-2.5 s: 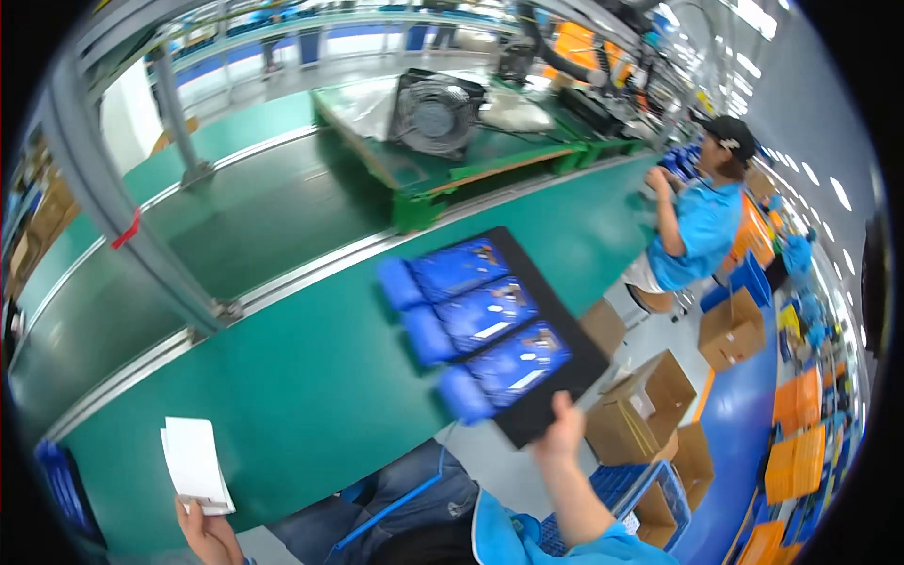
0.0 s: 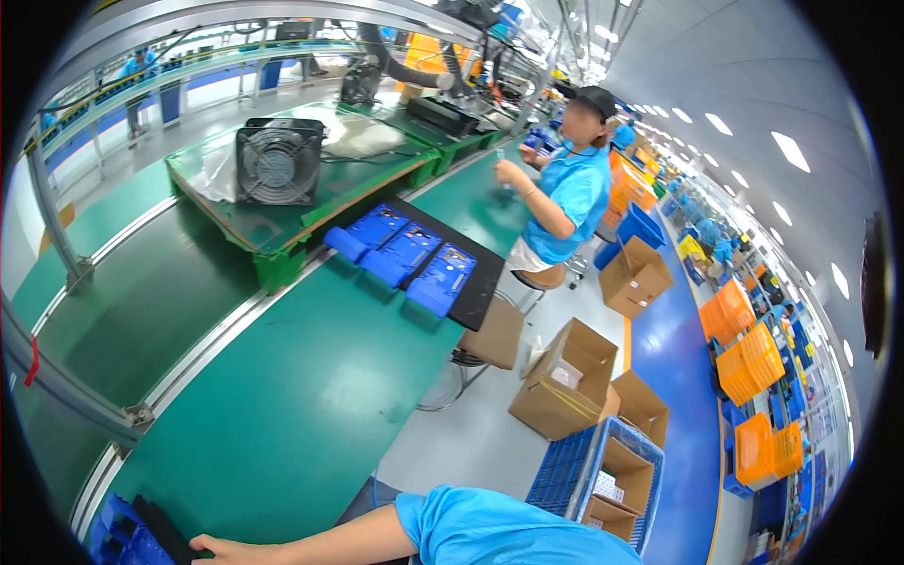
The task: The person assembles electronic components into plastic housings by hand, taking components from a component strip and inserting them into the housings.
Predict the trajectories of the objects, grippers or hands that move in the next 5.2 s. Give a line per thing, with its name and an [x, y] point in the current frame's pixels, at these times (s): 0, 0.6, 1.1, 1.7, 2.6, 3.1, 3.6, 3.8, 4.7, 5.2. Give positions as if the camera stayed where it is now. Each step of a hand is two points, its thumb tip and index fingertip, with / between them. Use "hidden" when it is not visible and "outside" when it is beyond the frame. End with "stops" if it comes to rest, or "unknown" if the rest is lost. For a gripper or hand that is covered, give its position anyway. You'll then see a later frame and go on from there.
white backing sheets with gray component strips: hidden [218, 559] [215, 545] [233, 472] [200, 462] [178, 473] [189, 474] [188, 479] [199, 485] [197, 487]
black tray with three blue housings: [138, 540] [247, 513] [265, 492] stops
left hand: outside outside outside [254, 521]/[258, 514] [220, 513]/[228, 508] [192, 515]/[205, 507] [198, 515]/[201, 495] [197, 515]/[200, 494] [201, 518]/[191, 486] [200, 518]/[193, 489]
right hand: outside/[196, 558] [296, 487]/[274, 454] [345, 406]/[338, 381] [281, 474]/[265, 443] [289, 497]/[287, 499] [331, 459]/[318, 459] [334, 460]/[320, 459] [334, 458]/[319, 458] [350, 453]/[337, 454] [350, 453]/[334, 450]

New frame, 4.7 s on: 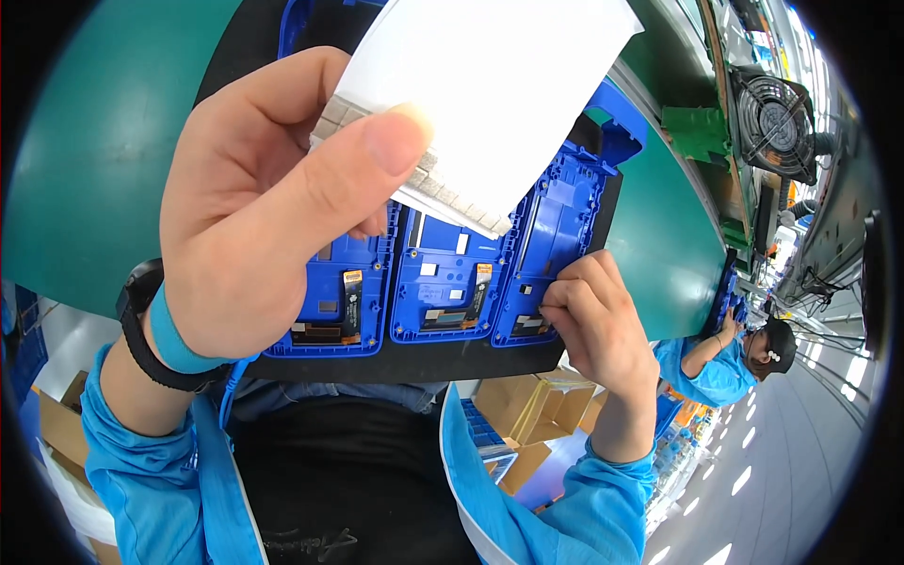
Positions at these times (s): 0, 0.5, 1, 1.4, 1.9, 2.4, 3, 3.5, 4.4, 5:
white backing sheets with gray component strips: [477, 106] [472, 102] [540, 136] [537, 115] [520, 115] [460, 8] [453, 14] [457, 24] [459, 47] [539, 104]
left hand: [375, 140]/[418, 72] [380, 140]/[418, 80] [460, 223]/[439, 224] [465, 218]/[458, 242] [443, 176]/[436, 227] [326, 61]/[409, 122] [339, 60]/[417, 120] [346, 78]/[419, 133] [358, 83]/[417, 140] [447, 170]/[429, 225]
right hand: [549, 310]/[554, 302] [547, 309]/[559, 297] [529, 296]/[555, 283] [483, 233]/[502, 230] [497, 254]/[511, 262] [462, 278]/[462, 270] [458, 274]/[457, 265] [476, 279]/[483, 277] [480, 297]/[486, 284] [519, 285]/[567, 279]

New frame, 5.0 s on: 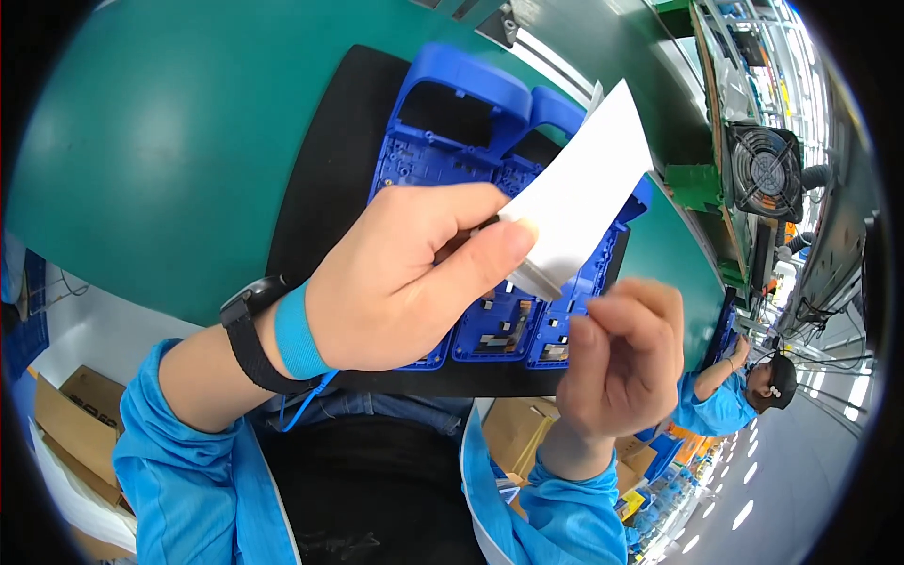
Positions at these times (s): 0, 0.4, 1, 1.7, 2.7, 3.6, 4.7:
white backing sheets with gray component strips: [582, 191] [588, 178] [573, 188] [536, 143] [414, 75] [416, 87] [347, 145]
left hand: [528, 230]/[502, 264] [529, 230]/[514, 277] [532, 235]/[508, 285] [456, 149]/[447, 184] [360, 67]/[388, 122] [354, 59]/[379, 124] [223, 143]/[287, 124]
right hand: [556, 309]/[591, 304] [521, 262]/[544, 250] [513, 262]/[533, 255] [531, 297]/[548, 294] [420, 294]/[411, 285] [442, 313]/[441, 307] [447, 477]/[459, 443]

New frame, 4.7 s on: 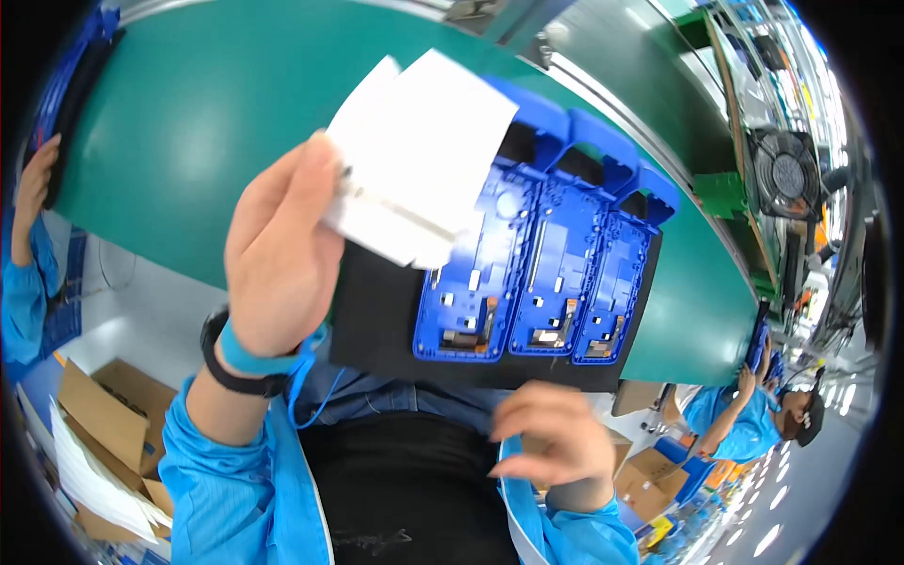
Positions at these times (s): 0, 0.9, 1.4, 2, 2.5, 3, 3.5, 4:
white backing sheets with gray component strips: [417, 155] [182, 177] [43, 157] [42, 165] [115, 304] [113, 319] [119, 330] [178, 273]
black tray with three blue housings: [508, 261] [667, 313] [761, 341] stops
black tray with three blue housings: [71, 96] [71, 96] [71, 96] [71, 96] [71, 96] [76, 87] [95, 85] [337, 181]
left hand: [311, 146]/[364, 136] [114, 248]/[137, 222] unknown
right hand: [488, 465]/[501, 432] [639, 411]/[628, 392] [690, 394]/[680, 398] [678, 314]/[680, 300] [151, 62]/[159, 77] [131, 80]/[144, 68] [150, 62]/[165, 67] [512, 234]/[509, 198]

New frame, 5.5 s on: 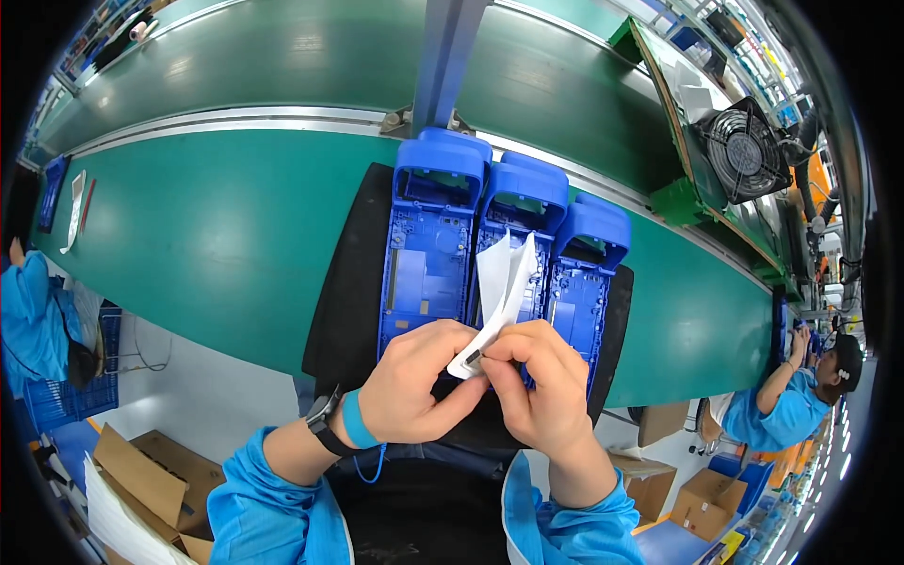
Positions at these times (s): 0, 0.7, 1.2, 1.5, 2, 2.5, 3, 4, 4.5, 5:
white backing sheets with gray component strips: [500, 299] [539, 266] [479, 247] [481, 251] [483, 257] [484, 262] [487, 263] [476, 277] stops
left hand: [480, 383]/[489, 353] [474, 338]/[478, 327] [453, 334]/[444, 310] [457, 335]/[446, 308] [459, 339]/[448, 312] [458, 344]/[448, 311] [459, 345]/[449, 312] [450, 348]/[441, 315] unknown
right hand: [484, 358]/[494, 350] [528, 366]/[535, 364] [568, 367]/[570, 363] [570, 367]/[569, 360] [569, 370]/[569, 362] [573, 367]/[576, 362] [576, 367]/[576, 360] [585, 389]/[585, 381] [586, 390]/[587, 382] [565, 427]/[576, 385]

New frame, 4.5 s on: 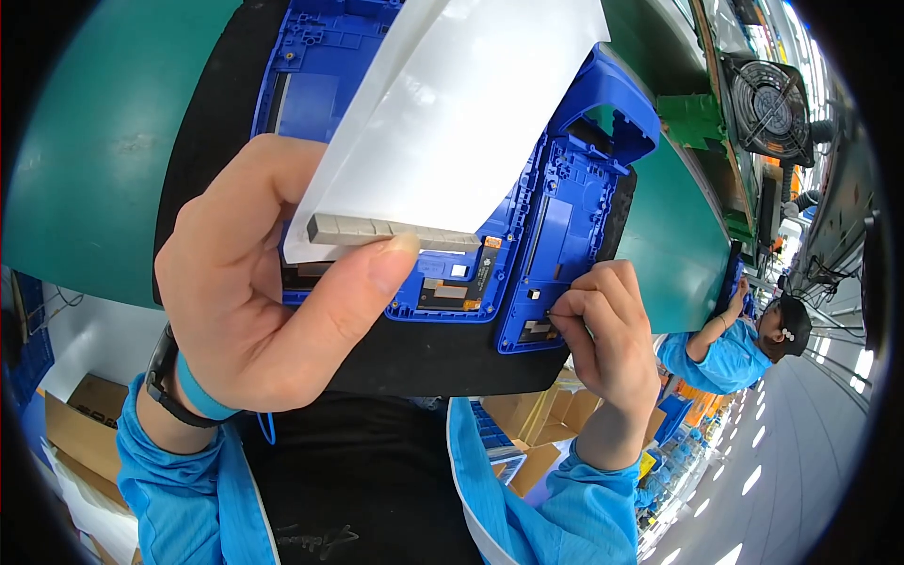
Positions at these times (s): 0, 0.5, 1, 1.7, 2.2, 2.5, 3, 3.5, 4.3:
white backing sheets with gray component strips: [454, 114] [458, 110] [508, 115] [495, 112] outside [364, 10] [352, 21] [332, 30] [326, 52]
right hand: [562, 315]/[569, 309] [532, 363]/[553, 310] [504, 293]/[527, 289] [478, 268]/[493, 283] [472, 248]/[472, 238] [473, 242]/[468, 228] [471, 246]/[442, 207] [466, 252]/[450, 216] [469, 254]/[474, 244]

